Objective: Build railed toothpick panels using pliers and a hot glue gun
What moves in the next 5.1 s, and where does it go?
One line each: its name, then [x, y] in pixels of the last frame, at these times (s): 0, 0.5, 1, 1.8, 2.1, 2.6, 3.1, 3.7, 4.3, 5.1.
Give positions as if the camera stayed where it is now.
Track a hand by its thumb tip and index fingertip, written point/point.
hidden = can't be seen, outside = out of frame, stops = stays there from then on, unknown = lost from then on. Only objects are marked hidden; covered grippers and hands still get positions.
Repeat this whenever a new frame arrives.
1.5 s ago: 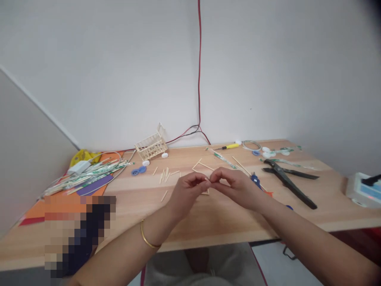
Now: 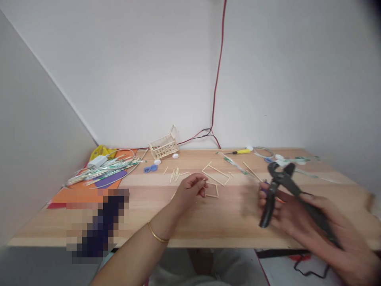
black cutting pliers: [286, 189] [224, 186] [223, 189] [224, 188] [223, 187] [221, 186] [221, 185] [298, 178] [302, 178] [302, 178]
blue hot glue gun: [275, 191] [275, 191] [275, 191] [275, 191] [275, 191] [275, 191] [275, 191] [275, 191] [290, 197] [254, 153]
short wooden stick: [205, 180] [206, 179] [207, 181] hidden hidden hidden hidden [202, 178] [196, 171] [204, 170]
left hand: [207, 180]/[206, 179] [207, 180]/[209, 185] [208, 182]/[212, 186] [207, 182]/[211, 187] [207, 182]/[210, 187] [206, 181]/[209, 187] [207, 182]/[210, 187] [203, 177]/[204, 173] [200, 171]/[195, 168] [204, 171]/[203, 170]
right hand: [290, 205]/[264, 185] [236, 199]/[226, 182] [235, 199]/[228, 188] [234, 196]/[230, 188] [234, 198]/[230, 189] [231, 194]/[232, 189] [231, 193]/[234, 189] [290, 184]/[308, 187] [279, 193]/[278, 187] [251, 179]/[245, 167]

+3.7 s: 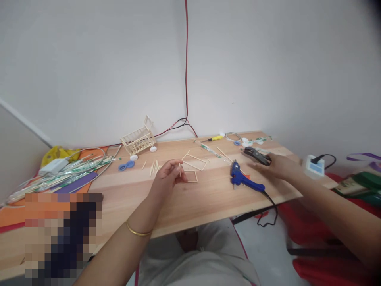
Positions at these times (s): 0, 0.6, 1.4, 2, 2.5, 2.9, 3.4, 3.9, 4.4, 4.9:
blue hot glue gun: [242, 178] [242, 175] [220, 156] [289, 142] [273, 153] [213, 158] [210, 164] stops
short wooden stick: [180, 168] [174, 162] [182, 161] stops
green-printed chopstick wrapper: [209, 149] [209, 149] hidden hidden [218, 147] stops
left hand: [181, 168]/[182, 164] [178, 162]/[174, 160] [183, 161]/[182, 161] [218, 142]/[218, 146] [215, 144]/[217, 146] [179, 157]/[182, 161] [182, 159]/[183, 162] stops
right hand: [253, 163]/[265, 163] [245, 171]/[244, 166] [223, 162]/[218, 153] [269, 147]/[271, 146] [256, 156]/[256, 163] [200, 161]/[202, 167] [199, 168]/[205, 170] stops

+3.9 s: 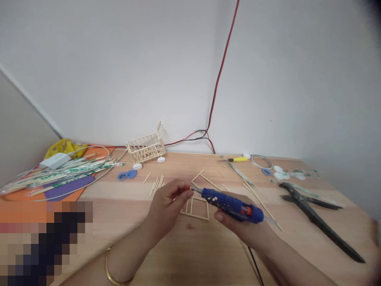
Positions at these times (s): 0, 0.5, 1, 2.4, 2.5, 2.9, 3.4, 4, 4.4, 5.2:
blue hot glue gun: [232, 206] [231, 205] [231, 205] [228, 210] [227, 211] [226, 210] [229, 189] [263, 217] [260, 203] [260, 203]
short wooden stick: [190, 188] [191, 188] [191, 188] [182, 183] [183, 184] [183, 184] [179, 183] [197, 203] [206, 228] [198, 208]
left hand: [192, 191]/[194, 192] [192, 192]/[193, 193] [192, 192]/[193, 193] [185, 181]/[185, 186] [185, 182]/[186, 186] [184, 182]/[185, 186] [182, 184]/[182, 185] [204, 222]/[199, 195] [208, 252]/[208, 212] [187, 215]/[192, 204]
right hand: [213, 212]/[224, 217] [213, 212]/[221, 214] [212, 211]/[223, 216] [210, 216]/[224, 219] [209, 218]/[223, 219] [207, 216]/[222, 219] [222, 202]/[232, 199] [274, 228]/[261, 222] [216, 244]/[207, 242] [203, 211]/[200, 211]

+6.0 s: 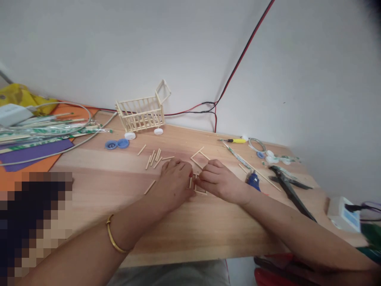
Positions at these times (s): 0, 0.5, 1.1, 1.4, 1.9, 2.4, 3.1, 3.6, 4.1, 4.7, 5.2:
left hand: [190, 188]/[191, 180] [189, 187]/[192, 182] [189, 185]/[192, 188] [189, 186]/[193, 190] stops

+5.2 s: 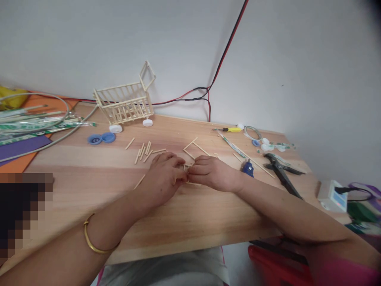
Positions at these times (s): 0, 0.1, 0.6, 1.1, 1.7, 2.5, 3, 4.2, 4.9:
ladder-like wooden stick panel: [186, 173] [186, 173] [185, 173] [185, 174] [186, 175] [178, 170] [180, 149] [184, 164] [182, 164]
short wooden stick: [188, 174] [188, 174] [188, 174] [188, 173] [188, 175] [184, 159] [180, 142] [183, 157] [181, 158]
left hand: [185, 179]/[187, 183] [185, 179]/[187, 182] [185, 179]/[186, 183] [184, 181]/[185, 184] [182, 180]/[185, 184] [183, 166]/[183, 161] [174, 145]/[173, 143] [184, 159]/[180, 163] [183, 158]/[175, 168]
right hand: [191, 180]/[191, 182] [192, 181]/[192, 182] [192, 180]/[190, 181] [194, 180]/[186, 182] [197, 169]/[198, 170] [194, 161]/[188, 163] [199, 153]/[196, 143] [196, 158]/[197, 162] [192, 155]/[191, 159]

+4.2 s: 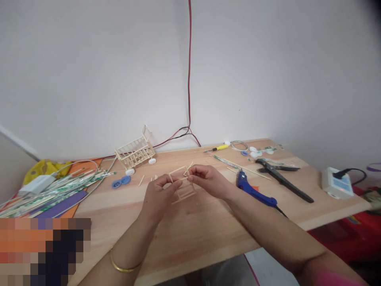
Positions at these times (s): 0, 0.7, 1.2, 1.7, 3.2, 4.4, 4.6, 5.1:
ladder-like wooden stick panel: [182, 184] [181, 185] [181, 185] [186, 184] [186, 164] [194, 184] [189, 203] [187, 203]
short wooden stick: [180, 180] [180, 181] [179, 179] [185, 177] [193, 160] [200, 183] [196, 202] [192, 203]
left hand: [181, 181]/[180, 185] [180, 180]/[177, 190] [181, 180]/[179, 186] [179, 178]/[186, 177] [153, 167]/[147, 182] [115, 159]/[121, 175] [124, 160]/[128, 173] [90, 165]/[103, 175]
right hand: [188, 178]/[191, 181] [185, 176]/[187, 181] [189, 171]/[181, 179] [188, 177]/[187, 178] [204, 161]/[202, 163] [207, 192]/[209, 190] [204, 212]/[205, 208] [197, 215]/[193, 200]

